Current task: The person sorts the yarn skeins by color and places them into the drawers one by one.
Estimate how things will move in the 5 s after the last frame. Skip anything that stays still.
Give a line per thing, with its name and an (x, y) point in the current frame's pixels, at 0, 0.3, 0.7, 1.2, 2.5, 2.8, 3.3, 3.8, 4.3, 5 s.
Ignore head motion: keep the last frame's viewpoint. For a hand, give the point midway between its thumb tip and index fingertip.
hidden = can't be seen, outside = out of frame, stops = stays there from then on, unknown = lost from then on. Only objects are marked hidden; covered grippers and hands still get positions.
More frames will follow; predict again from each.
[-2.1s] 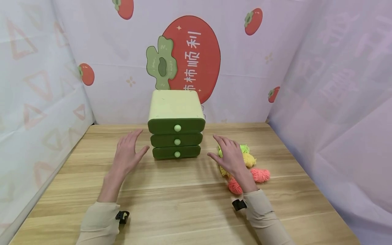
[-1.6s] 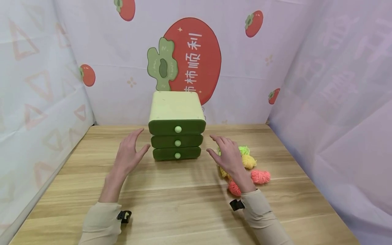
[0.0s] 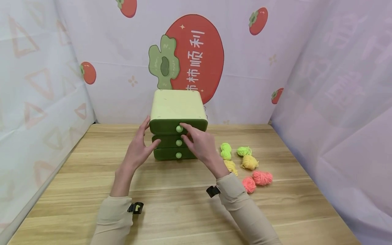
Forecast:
dark green top drawer with round knob: (179, 126) (179, 126) (179, 127) (179, 130) (180, 141) stops
right hand: (180, 130) (179, 130) (179, 131) (179, 134) (180, 148) (180, 149) (180, 149) (193, 144) (207, 137) (217, 130)

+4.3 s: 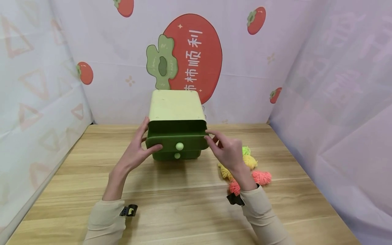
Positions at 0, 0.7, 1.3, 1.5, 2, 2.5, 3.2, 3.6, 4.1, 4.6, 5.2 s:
larger lime green yarn skein: (225, 151) (225, 151) (225, 151) (225, 151) (225, 151) (225, 151) (224, 151) (224, 151) (224, 149) (224, 144) (223, 137)
right hand: (206, 137) (216, 130) (218, 132) (217, 135) (219, 140) (222, 147) (224, 153) (224, 153) (225, 151) (226, 147) (225, 141)

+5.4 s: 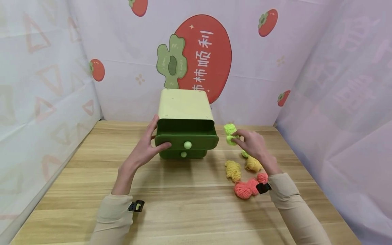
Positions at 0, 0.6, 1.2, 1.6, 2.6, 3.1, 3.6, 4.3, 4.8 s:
larger lime green yarn skein: (231, 134) (229, 127) (211, 119) (194, 118) (173, 121) (169, 126) (179, 130) stops
right hand: (232, 139) (230, 132) (212, 125) (196, 124) (176, 128) (175, 131) (181, 127) (202, 127) (219, 134)

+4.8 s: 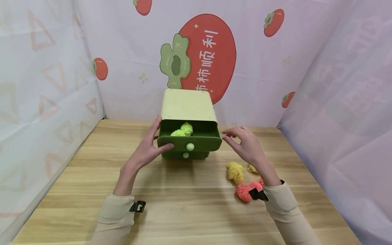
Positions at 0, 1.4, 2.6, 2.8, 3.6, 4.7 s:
right hand: (223, 136) (233, 156) (235, 160) (236, 162) (241, 163) (252, 152)

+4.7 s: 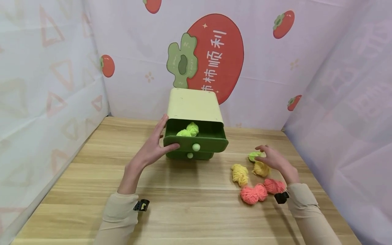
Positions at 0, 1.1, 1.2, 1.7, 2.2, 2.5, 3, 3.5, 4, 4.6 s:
smaller lime green yarn skein: (256, 157) (254, 157) (254, 157) (254, 149) (250, 140) (248, 135) (242, 128) (234, 125) (219, 126) (210, 131)
right hand: (257, 155) (253, 158) (253, 157) (253, 150) (250, 141) (247, 136) (243, 131) (234, 127) (219, 127) (212, 126)

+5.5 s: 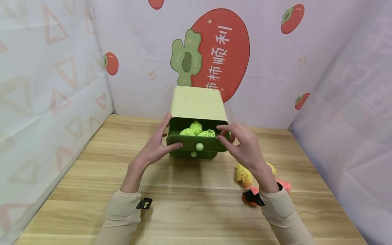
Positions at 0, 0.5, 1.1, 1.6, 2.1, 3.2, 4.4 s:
dark green top drawer with round knob: (199, 143) (199, 143) (200, 142) (199, 135) (199, 130) (199, 125) (199, 125)
right hand: (218, 135) (201, 150) (197, 149) (197, 142) (197, 136) (197, 129) (195, 144)

